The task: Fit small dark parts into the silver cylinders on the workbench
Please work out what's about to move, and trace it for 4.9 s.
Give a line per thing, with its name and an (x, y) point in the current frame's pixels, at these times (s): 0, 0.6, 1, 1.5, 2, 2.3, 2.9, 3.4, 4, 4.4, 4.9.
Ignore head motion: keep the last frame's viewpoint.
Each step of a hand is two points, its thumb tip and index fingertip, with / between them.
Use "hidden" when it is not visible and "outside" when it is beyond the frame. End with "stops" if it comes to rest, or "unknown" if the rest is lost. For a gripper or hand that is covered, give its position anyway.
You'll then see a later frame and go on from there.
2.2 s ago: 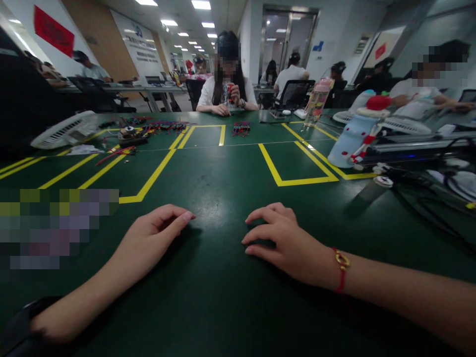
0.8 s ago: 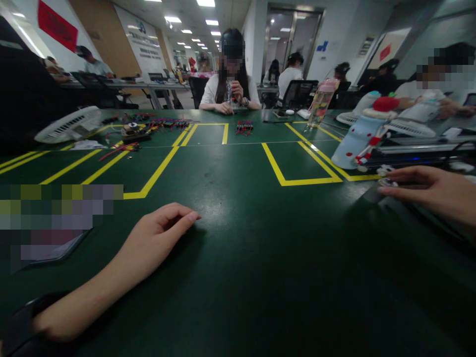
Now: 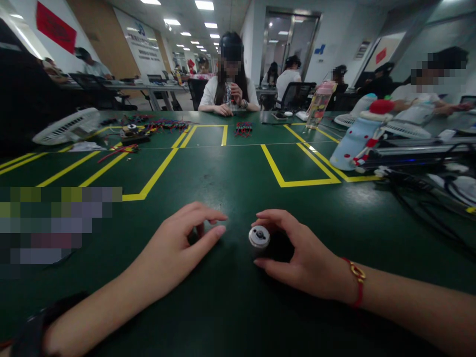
silver cylinder: (258, 242) (265, 241) (301, 208) (375, 190) (375, 190) (375, 190) (375, 190) (375, 190) (283, 226) (264, 236) (268, 236)
small dark ring part: (260, 234) (254, 244) (252, 245) (252, 245) hidden hidden hidden hidden hidden (266, 228) (253, 246)
left hand: (226, 229)/(228, 222) (251, 241)/(254, 244) (228, 230)/(232, 224) (199, 217)/(198, 222) (198, 220)/(197, 226) (200, 220)/(198, 226) (199, 221)/(198, 227) (200, 223)/(199, 228) (200, 222)/(199, 228) (245, 227)/(250, 222) (253, 246)/(254, 243)
right hand: (262, 262)/(257, 221) (267, 256)/(265, 229) (299, 217)/(297, 195) (350, 197)/(361, 174) (292, 224)/(283, 223) (384, 179)/(380, 174) (383, 181)/(387, 179) (384, 183)/(387, 181) (290, 236)/(288, 214) (265, 258)/(264, 217) (268, 251)/(262, 225)

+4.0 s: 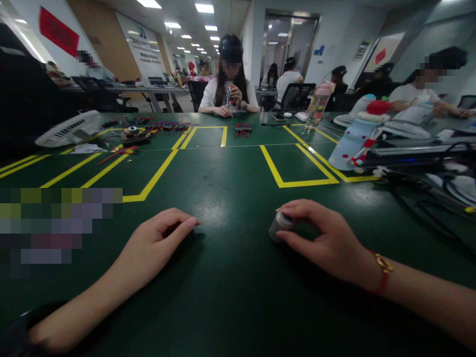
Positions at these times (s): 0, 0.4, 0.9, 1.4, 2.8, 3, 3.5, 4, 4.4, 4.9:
silver cylinder: (280, 226) (261, 236) (265, 236) (340, 191) (367, 188) (367, 188) (367, 188) (367, 189) (325, 196) (260, 237)
small dark ring part: hidden (263, 228) (251, 246) (252, 245) hidden hidden hidden hidden hidden (261, 229)
left hand: (198, 222)/(197, 228) (243, 227)/(247, 221) (251, 245)/(251, 243) (198, 220)/(200, 224) (196, 223)/(195, 230) (196, 223)/(195, 231) (195, 223)/(194, 230) (196, 224)/(196, 232) (199, 223)/(197, 232) (221, 227)/(224, 224)
right hand: (287, 235)/(285, 214) (262, 257)/(261, 217) (265, 251)/(260, 225) (332, 194)/(339, 182) (378, 177)/(381, 177) (375, 179)/(378, 177) (379, 181)/(376, 178) (366, 190)/(377, 181) (329, 203)/(332, 186) (263, 256)/(259, 219)

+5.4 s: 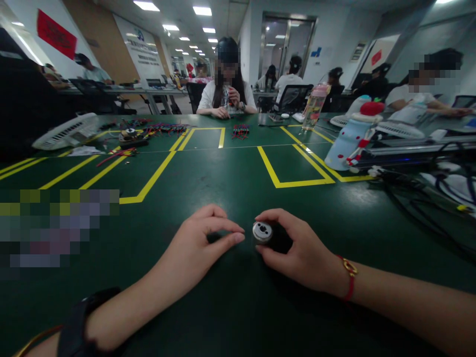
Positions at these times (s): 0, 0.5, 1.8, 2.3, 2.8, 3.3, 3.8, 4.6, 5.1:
silver cylinder: (261, 236) (326, 196) (365, 193) (365, 193) (365, 193) (344, 191) (258, 242) (260, 243) (279, 225)
small dark ring part: (245, 234) (247, 247) hidden hidden hidden hidden (259, 235) (262, 230) (248, 250)
left hand: (244, 234)/(246, 233) (198, 225)/(201, 226) (178, 221)/(181, 226) (181, 221)/(183, 227) (181, 222)/(183, 227) (182, 224)/(184, 227) (198, 227)/(200, 226) (258, 229)/(263, 230) (236, 243)/(238, 230)
right hand: (262, 250)/(258, 221) (321, 202)/(327, 185) (381, 185)/(384, 186) (378, 184)/(381, 185) (374, 185)/(379, 187) (344, 199)/(350, 185) (262, 259)/(259, 226) (259, 261)/(252, 235) (278, 235)/(276, 215)

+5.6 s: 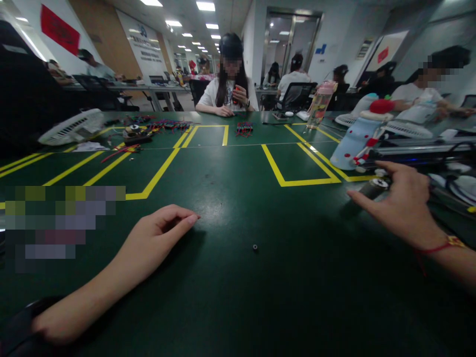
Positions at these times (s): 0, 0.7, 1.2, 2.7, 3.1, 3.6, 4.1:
silver cylinder: (373, 189) (373, 189) (373, 189) (266, 236) (266, 241) (269, 238) (352, 186)
small dark ring part: (255, 248) hidden hidden (268, 226) (265, 230) (252, 232) (253, 245)
left hand: (200, 217)/(199, 220) (200, 220)/(199, 225) (201, 222)/(198, 227) (199, 223)/(198, 225) (257, 231)/(267, 230) (250, 232)/(255, 232) (197, 215)/(199, 218)
right hand: (350, 193)/(370, 166) (376, 177)/(378, 177) (377, 179)/(384, 179) (266, 255)/(265, 227) (264, 260)/(259, 224) (267, 253)/(264, 229) (339, 193)/(350, 182)

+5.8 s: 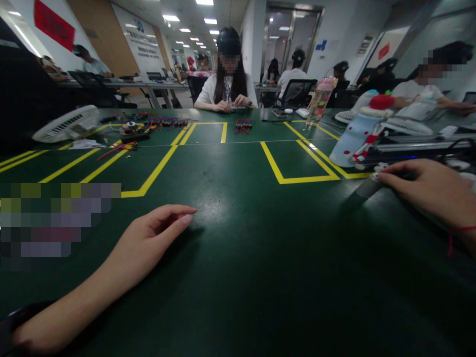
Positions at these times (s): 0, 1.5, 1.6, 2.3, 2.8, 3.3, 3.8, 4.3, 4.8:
silver cylinder: (370, 185) (259, 232) (260, 232) (265, 232) (374, 185) stops
small dark ring part: hidden (261, 225) (262, 224) (254, 242) (251, 243) (251, 243) (251, 243) hidden hidden
left hand: (194, 215)/(196, 212) (215, 222)/(216, 214) (243, 225)/(248, 215) (254, 245)/(253, 237) (184, 211)/(185, 215) (190, 214)/(189, 218) stops
right hand: (378, 174)/(386, 173) (262, 250)/(260, 219) (261, 251)/(260, 218) (264, 248)/(261, 222) (366, 188)/(377, 177) (257, 254)/(251, 239) (257, 258)/(251, 241) (378, 173)/(377, 174) (388, 177)/(392, 177)

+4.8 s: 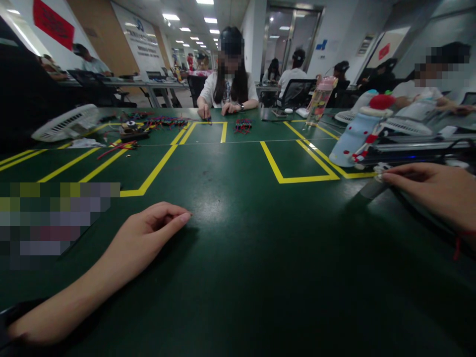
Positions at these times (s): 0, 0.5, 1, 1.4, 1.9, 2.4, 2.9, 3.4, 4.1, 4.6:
silver cylinder: (374, 185) (374, 185) (376, 186) (329, 192) (258, 231) (265, 233) (360, 184) (369, 185) stops
small dark ring part: hidden hidden hidden hidden (259, 224) (251, 237) (249, 240) (249, 240) hidden hidden
left hand: (191, 215)/(189, 220) (191, 217)/(188, 219) (191, 217)/(188, 219) (192, 217)/(189, 219) (231, 221)/(234, 214) (250, 236)/(250, 235) (179, 213)/(180, 213) (185, 217)/(184, 219) stops
right hand: (388, 177)/(391, 177) (387, 178)/(395, 179) (379, 186)/(386, 179) (331, 198)/(333, 180) (261, 253)/(258, 210) (264, 249)/(264, 224) (350, 188)/(364, 178) (252, 254)/(245, 234) (380, 175)/(381, 175) (376, 178)/(381, 173)

